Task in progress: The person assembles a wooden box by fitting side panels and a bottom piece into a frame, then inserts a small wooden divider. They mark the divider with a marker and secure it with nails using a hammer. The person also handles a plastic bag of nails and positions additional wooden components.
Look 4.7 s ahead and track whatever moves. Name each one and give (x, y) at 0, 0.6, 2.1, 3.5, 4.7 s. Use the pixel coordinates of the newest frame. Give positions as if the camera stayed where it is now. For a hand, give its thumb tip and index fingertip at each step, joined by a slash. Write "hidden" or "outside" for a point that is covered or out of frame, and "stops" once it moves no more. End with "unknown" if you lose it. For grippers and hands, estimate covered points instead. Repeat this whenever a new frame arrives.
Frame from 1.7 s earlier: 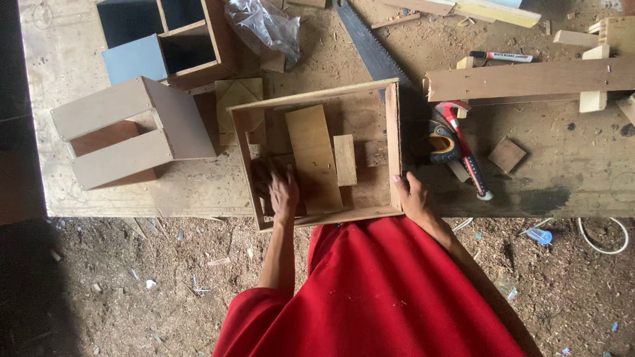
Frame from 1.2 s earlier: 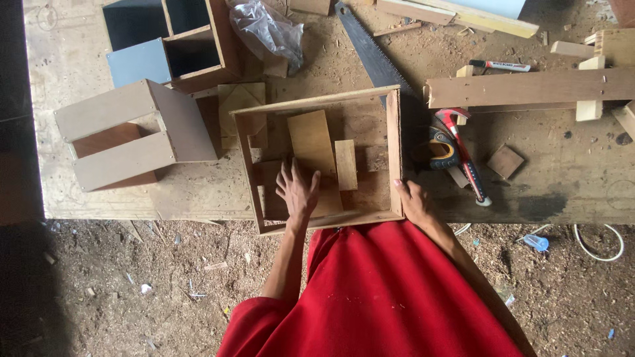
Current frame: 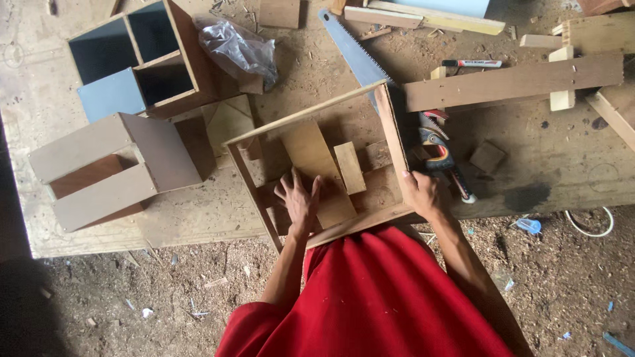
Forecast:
shallow wooden box frame: (319, 167) (329, 164) (323, 184) (333, 178) (333, 178)
long double-plank assembly with cross blocks: (514, 83) (514, 83) (521, 81) (348, 151) (342, 174)
left hand: (317, 181)/(290, 169) (325, 180)/(296, 167) (307, 186)/(290, 187) (263, 218)/(252, 216) (316, 250)/(311, 240)
right hand: (402, 173)/(406, 184) (411, 156)/(416, 166) (496, 84)/(496, 85) (337, 176)/(334, 176) (355, 189)/(353, 183)

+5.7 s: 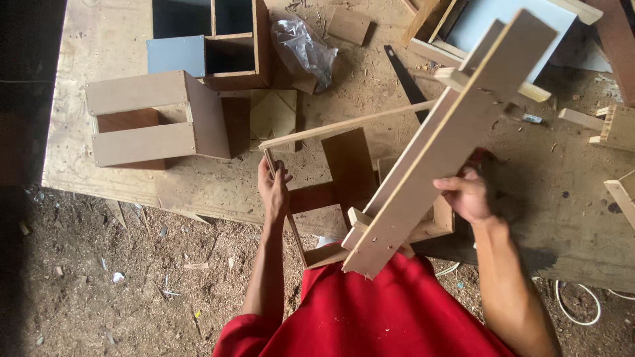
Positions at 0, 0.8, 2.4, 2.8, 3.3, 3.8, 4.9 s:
shallow wooden box frame: (352, 183) (375, 171) (422, 209) (443, 207) stops
long double-plank assembly with cross blocks: (446, 144) (397, 66) (418, 144) (425, 145) (422, 153) (409, 154) (404, 142)
left hand: (281, 164)/(270, 154) (290, 155)/(280, 134) (274, 175)/(247, 117) (253, 181)/(222, 120) (229, 193)/(231, 114) (246, 171)/(255, 168) (258, 156)/(262, 152)
right hand: (443, 181)/(443, 173) (500, 161)/(479, 108) unknown

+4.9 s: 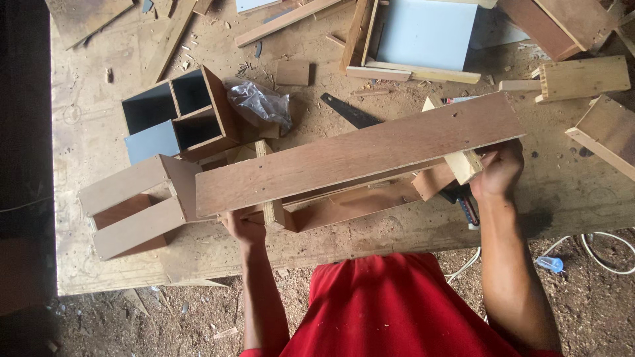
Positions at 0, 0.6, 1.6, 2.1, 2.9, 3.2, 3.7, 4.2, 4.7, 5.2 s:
long double-plank assembly with cross blocks: (359, 159) (358, 159) (357, 158) (356, 161) (361, 165) (358, 170) (366, 181) (366, 182) (365, 169) (367, 171)
left hand: (239, 208)/(243, 203) (242, 205)/(238, 199) (215, 208)/(216, 188) (206, 212)/(216, 201) (195, 232)/(211, 215) (189, 235)/(210, 225) (197, 242)/(213, 235) (211, 239)/(218, 235) (216, 227)/(216, 217) (222, 233)/(223, 215)
right hand: (499, 140)/(492, 127) (494, 141)/(489, 130) (497, 122)/(488, 114) (513, 114)/(496, 109) (504, 143)/(506, 134) (510, 150)/(507, 148) (534, 163)/(519, 161) (528, 167)/(518, 159) (521, 166)/(524, 179) (542, 168)/(525, 163)

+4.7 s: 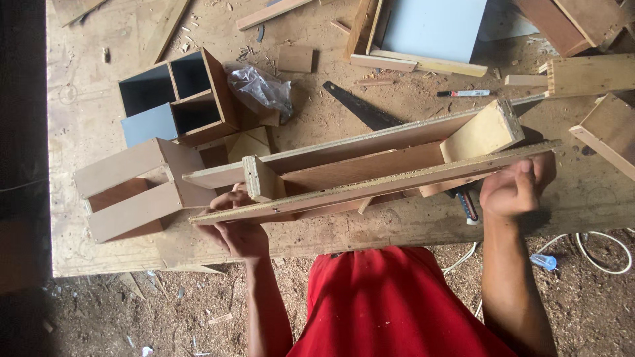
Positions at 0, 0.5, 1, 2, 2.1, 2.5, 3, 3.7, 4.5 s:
shallow wooden box frame: (359, 173) (359, 173) (359, 173) (359, 173) (359, 173) (352, 181) (356, 188) stops
long double-plank assembly with cross blocks: (369, 167) (371, 169) (368, 167) (363, 169) (367, 159) (375, 112) (375, 150) (379, 176) (383, 175)
small pale wooden block: (365, 205) (365, 205) (349, 208) (371, 226) stops
left hand: (216, 224)/(216, 213) (222, 230)/(222, 211) (341, 221)/(332, 218) (286, 243)/(237, 254) (254, 226)/(190, 223) (226, 177)/(222, 141) (206, 196)/(198, 157) (205, 239)/(201, 193) (265, 242)/(207, 197)
right hand: (528, 165)/(529, 178) (549, 168)/(531, 162) (531, 166)/(535, 149) (531, 161)/(532, 156) (531, 162)/(529, 161) (522, 140)/(525, 129) (557, 145)/(532, 147) (584, 169)/(575, 121) (587, 162)/(583, 121)

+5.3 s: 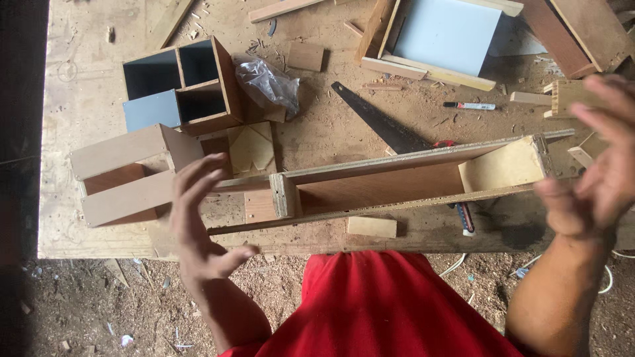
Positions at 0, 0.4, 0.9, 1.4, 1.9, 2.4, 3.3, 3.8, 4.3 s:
shallow wooden box frame: (379, 189) (379, 189) (379, 189) (373, 187) (370, 192) (357, 196) (344, 208) stops
long double-plank assembly with cross blocks: (392, 182) (386, 184) (387, 185) (386, 178) (388, 181) (389, 186) (389, 187) (444, 157) (446, 130)
left hand: (253, 244)/(220, 175) (280, 220)/(256, 178) (202, 245)/(184, 184) (263, 225)/(241, 172) (267, 231)/(238, 176) (270, 233)/(233, 177) (244, 244)/(206, 178) (280, 234)/(254, 173) (339, 241)/(312, 163)
right hand: (545, 173)/(572, 112) (475, 157)/(483, 134) (475, 150)/(483, 136) (476, 151)/(482, 133) (477, 168)/(483, 138) (395, 235)/(385, 173) (398, 228)/(407, 207) (522, 194)/(509, 168) (500, 117)/(491, 86)

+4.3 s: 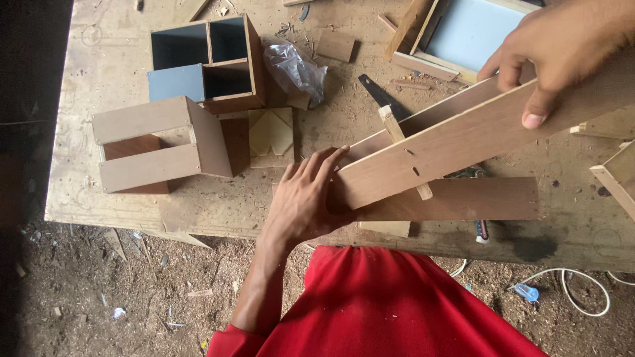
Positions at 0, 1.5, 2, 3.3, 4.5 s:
shallow wooden box frame: (412, 201) (408, 196) (354, 155) (334, 75) (335, 147)
long double-plank assembly with cross blocks: (476, 129) (470, 120) (485, 69) (487, 144) (426, 145)
left hand: (357, 227)/(341, 145) (299, 215)/(264, 169) (294, 140)/(271, 107) (375, 23)/outside (355, 109)/(363, 84)
right hand: (530, 122)/(524, 92) (532, 141)/(549, 120) (562, 117)/(569, 90) (506, 153)/(500, 164) (444, 174)/(444, 175)

